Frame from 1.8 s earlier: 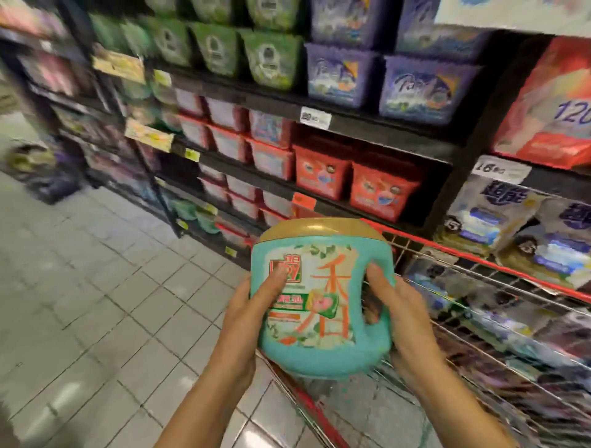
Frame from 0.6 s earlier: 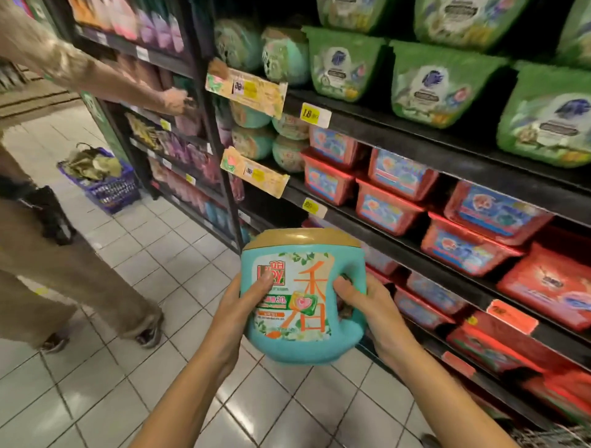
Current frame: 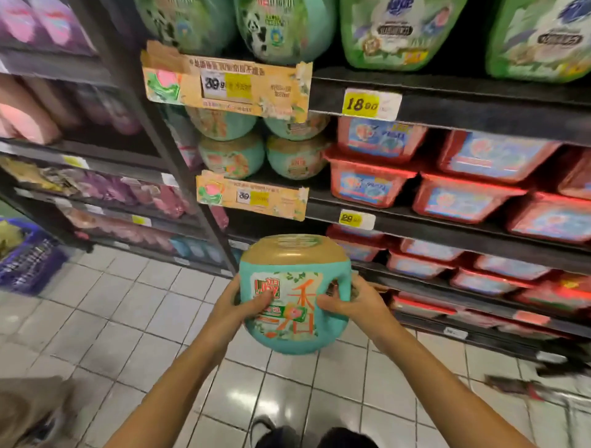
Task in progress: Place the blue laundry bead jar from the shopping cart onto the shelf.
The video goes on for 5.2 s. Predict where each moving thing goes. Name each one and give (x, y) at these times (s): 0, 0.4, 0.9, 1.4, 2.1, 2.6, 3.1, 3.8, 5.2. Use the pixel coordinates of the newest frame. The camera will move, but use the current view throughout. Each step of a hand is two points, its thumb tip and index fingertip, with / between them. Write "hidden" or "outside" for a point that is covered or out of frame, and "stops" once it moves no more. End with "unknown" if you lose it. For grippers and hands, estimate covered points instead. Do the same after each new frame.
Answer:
teal laundry bead jar with gold lid: (295, 294) (256, 257) (251, 242) (247, 224) (246, 222) (246, 222) (246, 222) hidden hidden
left hand: (272, 294)/(271, 280) (246, 268)/(246, 255) (243, 250)/(235, 230) (240, 227)/(231, 217) (222, 260)/(225, 255) (200, 334)/(207, 330) (270, 415)/(278, 414) outside unknown
right hand: (314, 304)/(322, 279) (278, 276)/(286, 256) (264, 254)/(274, 237) (258, 231)/(278, 220) (279, 254)/(282, 257) (295, 366)/(289, 364) outside outside unknown

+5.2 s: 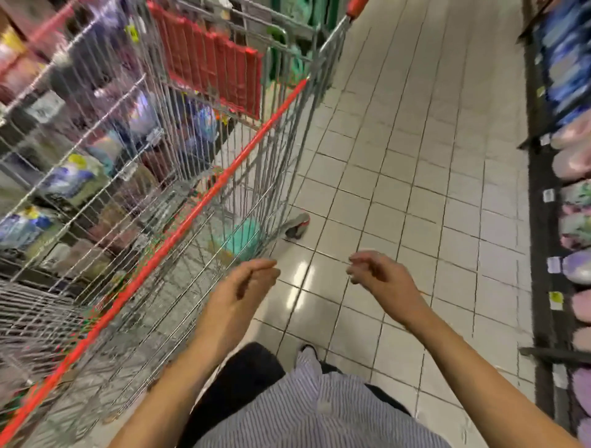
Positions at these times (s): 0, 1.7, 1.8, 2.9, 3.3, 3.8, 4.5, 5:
teal laundry bead jar with gold lid: (237, 240) (234, 238) (233, 237) (122, 152) (101, 134) (44, 164) outside hidden
left hand: (271, 273)/(277, 262) (221, 244)/(221, 242) (216, 239)/(220, 239) (97, 149)/(81, 156) (74, 118)/(34, 126) (1, 158)/outside unknown
right hand: (353, 270)/(348, 262) (243, 249)/(247, 247) (240, 250)/(244, 246) (126, 117)/(129, 119) (101, 87)/(111, 119) (37, 113)/(49, 140) unknown

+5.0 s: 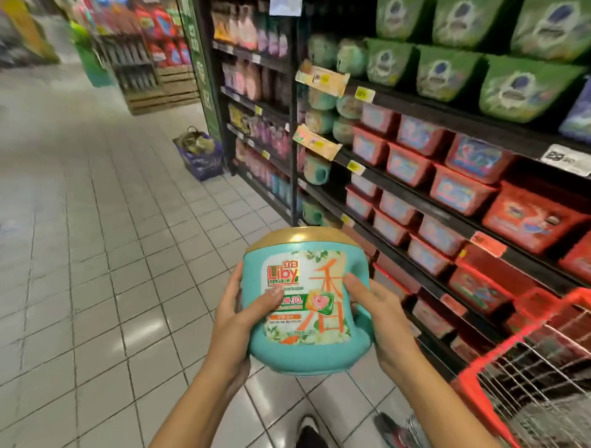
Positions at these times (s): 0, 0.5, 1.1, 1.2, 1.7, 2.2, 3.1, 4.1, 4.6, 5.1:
teal laundry bead jar with gold lid: (307, 301) (261, 195) (265, 157) (273, 154) (304, 164) (317, 184) (328, 182) (332, 183) stops
left hand: (287, 302)/(265, 260) (245, 185)/(237, 172) (254, 148)/(259, 139) (263, 147)/(270, 141) (293, 163)/(301, 152) (304, 188)/(312, 174) (316, 180)/(317, 173) (313, 175)/(305, 166) stops
right hand: (339, 285)/(332, 286) (279, 180)/(279, 190) (271, 155)/(288, 159) (278, 153)/(295, 157) (304, 171)/(316, 169) (313, 195)/(329, 187) (320, 188)/(340, 188) (321, 188)/(340, 188) (319, 183)/(338, 188) (322, 182)/(341, 187)

